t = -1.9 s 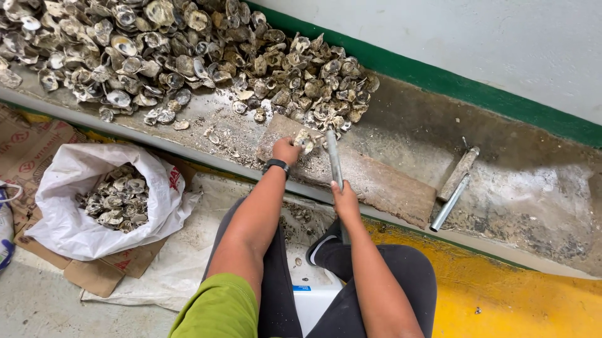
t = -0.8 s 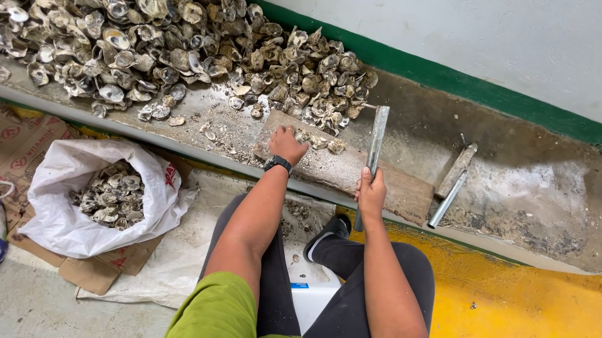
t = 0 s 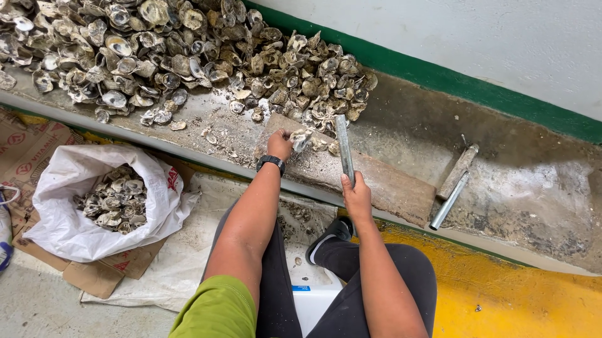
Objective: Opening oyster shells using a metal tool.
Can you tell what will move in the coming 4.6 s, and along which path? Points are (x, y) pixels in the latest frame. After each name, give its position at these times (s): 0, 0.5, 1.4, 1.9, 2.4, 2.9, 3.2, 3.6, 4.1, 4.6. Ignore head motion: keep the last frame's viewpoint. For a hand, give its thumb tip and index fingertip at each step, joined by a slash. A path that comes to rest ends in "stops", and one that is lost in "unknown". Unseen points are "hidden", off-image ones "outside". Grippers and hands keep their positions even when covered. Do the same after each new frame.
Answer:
metal pipe hammer with spike: (348, 170) (353, 174) (339, 175) (336, 174) (339, 175) (343, 169) (345, 174) (328, 177) (342, 169) (372, 180)
left hand: (293, 140)/(292, 135) (284, 144)/(270, 135) (297, 151)/(290, 138) (301, 139)/(296, 137) (290, 143)/(290, 137) (298, 144)/(292, 138) stops
right hand: (342, 174)/(345, 181) (345, 176)/(348, 181) (335, 181)/(340, 185) (333, 183)/(338, 187) (332, 186)/(337, 188) (333, 182)/(339, 185) (341, 181)/(341, 181) (324, 184)/(330, 189) (332, 181)/(335, 188) (349, 187)/(347, 177)

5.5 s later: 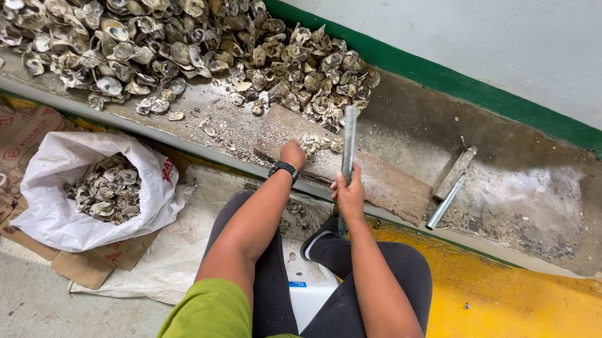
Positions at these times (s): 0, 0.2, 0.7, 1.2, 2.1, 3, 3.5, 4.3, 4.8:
metal pipe hammer with spike: (347, 167) (328, 171) (378, 159) (342, 164) (329, 166) (352, 179) (337, 192) (336, 194) (370, 201)
pale oyster shell cluster: (309, 144) (310, 147) (316, 147) (312, 147) (311, 146) (307, 148) (309, 143) (310, 144) (293, 139)
left hand: (302, 149)/(300, 148) (303, 154)/(306, 148) (312, 159)/(310, 158) (308, 157)/(306, 157) (309, 159)/(310, 161) (303, 139)/(301, 148) (301, 139)/(298, 146) (304, 140)/(299, 144) (297, 132)/(296, 141)
right hand: (338, 175)/(345, 165) (330, 179)/(335, 173) (352, 169)/(371, 157) (336, 171)/(345, 167) (328, 171)/(331, 174) (341, 182)/(351, 170) (327, 190)/(331, 186) (326, 186)/(331, 192) (360, 195)/(361, 201)

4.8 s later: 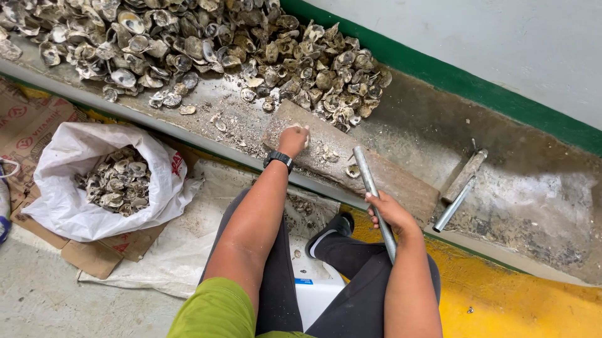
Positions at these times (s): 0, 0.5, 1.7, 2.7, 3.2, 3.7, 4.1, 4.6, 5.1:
metal pipe hammer with spike: (375, 202) (371, 185) (337, 181) (362, 170) (372, 172) (398, 176) (399, 174) (357, 173) (360, 177)
pale oyster shell cluster: (303, 135) (304, 140) (313, 142) (317, 128) (273, 122) (125, 151) hidden hidden hidden
small oyster shell piece: (329, 155) (329, 155) (329, 155) (329, 155) (329, 155) (329, 155) (327, 149) (325, 143) (320, 144)
left hand: (307, 128)/(305, 137) (294, 135)/(299, 128) (313, 140)/(301, 138) (310, 136)/(313, 120) (269, 123)/(261, 113) (144, 157)/(111, 144) (329, 162)/(335, 157) (310, 143)/(314, 138) (309, 146)/(307, 143)
right hand: (366, 196)/(367, 201) (362, 185)/(368, 171) (332, 182)/(342, 182) (356, 168)/(356, 168) (365, 166)/(363, 170) (396, 169)/(390, 169) (396, 167)/(391, 166) (354, 171)/(351, 175) (351, 179)/(352, 180)

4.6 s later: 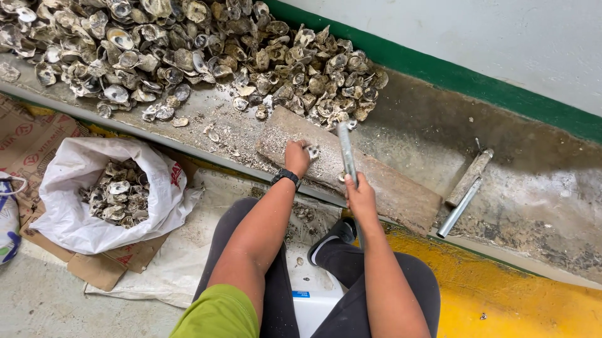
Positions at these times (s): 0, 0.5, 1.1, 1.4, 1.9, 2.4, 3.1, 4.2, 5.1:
metal pipe hammer with spike: (352, 177) (354, 182) (379, 175) (411, 176) (375, 174) (350, 182) (361, 180) (381, 192) (380, 183)
round cupped oyster shell: (342, 177) (342, 177) (342, 177) (342, 177) (340, 168) (312, 152) (313, 150) (174, 172) hidden
small oyster shell piece: (311, 151) (314, 154) (321, 149) (319, 144) hidden hidden hidden (173, 166) hidden
left hand: (304, 149)/(308, 143) (303, 151)/(302, 149) (312, 146)/(310, 147) (317, 140)/(320, 137) (336, 165)/(333, 163) (307, 147)/(303, 146) (303, 153)/(312, 143) (169, 163)/(176, 159) (350, 79)/(337, 71)
right hand: (347, 175)/(345, 179) (345, 184)/(347, 184) (373, 170)/(366, 176) (418, 167)/(403, 170) (375, 167)/(368, 171) (344, 180)/(350, 183) (349, 183)/(351, 184) (395, 177)/(377, 179) (388, 171)/(377, 164)

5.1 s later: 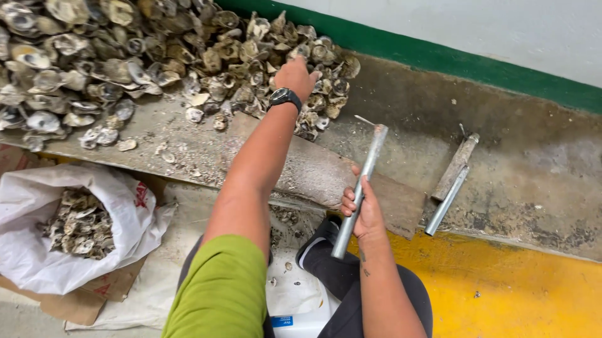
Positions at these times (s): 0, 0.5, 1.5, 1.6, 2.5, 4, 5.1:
metal pipe hammer with spike: (360, 191) (360, 185) (348, 202) (346, 203) (324, 199) (328, 204) (360, 198)
whitish oyster shell: (300, 54) (305, 114) (300, 150) (296, 150) (300, 162) (301, 154) hidden
left hand: (317, 74)/(301, 66) (294, 112)/(298, 113) (294, 157)/(307, 147) (295, 154)/(301, 149) (290, 154)/(286, 153) (294, 152)/(288, 154) (144, 213)/(135, 214)
right hand: (366, 177)/(355, 169) (358, 177)/(353, 167) (344, 195)/(345, 199) (340, 198)/(342, 202) (319, 207)/(332, 205) (317, 198)/(325, 195) (363, 186)/(352, 190)

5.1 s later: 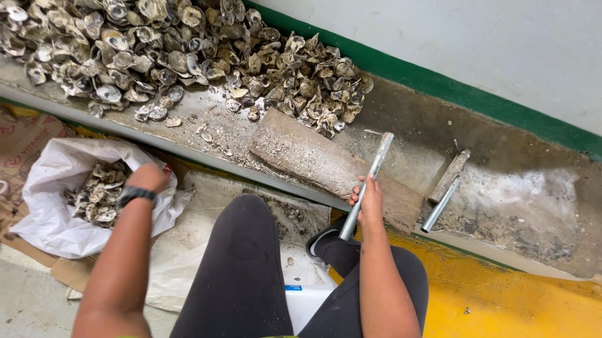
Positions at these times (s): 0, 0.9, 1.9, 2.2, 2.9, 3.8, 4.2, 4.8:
metal pipe hammer with spike: (367, 186) (374, 183) (342, 179) (332, 179) (326, 182) (337, 177) (326, 183) (324, 186)
dark rough oyster shell: hidden (329, 107) (296, 144) (302, 143) (300, 143) (294, 142) (299, 145) (299, 146)
left hand: (166, 176)/(157, 177) (330, 118)/(336, 108) (298, 146)/(292, 145) (295, 144)/(295, 143) (296, 147)/(295, 144) (285, 145)/(291, 144) (289, 142)/(287, 140) (291, 145)/(283, 141)
right hand: (371, 174)/(360, 179) (383, 171)/(369, 174) (337, 176)/(338, 181) (327, 179)/(334, 182) (320, 184)/(333, 185) (333, 177)/(335, 181) (322, 183)/(329, 183) (318, 186)/(324, 188)

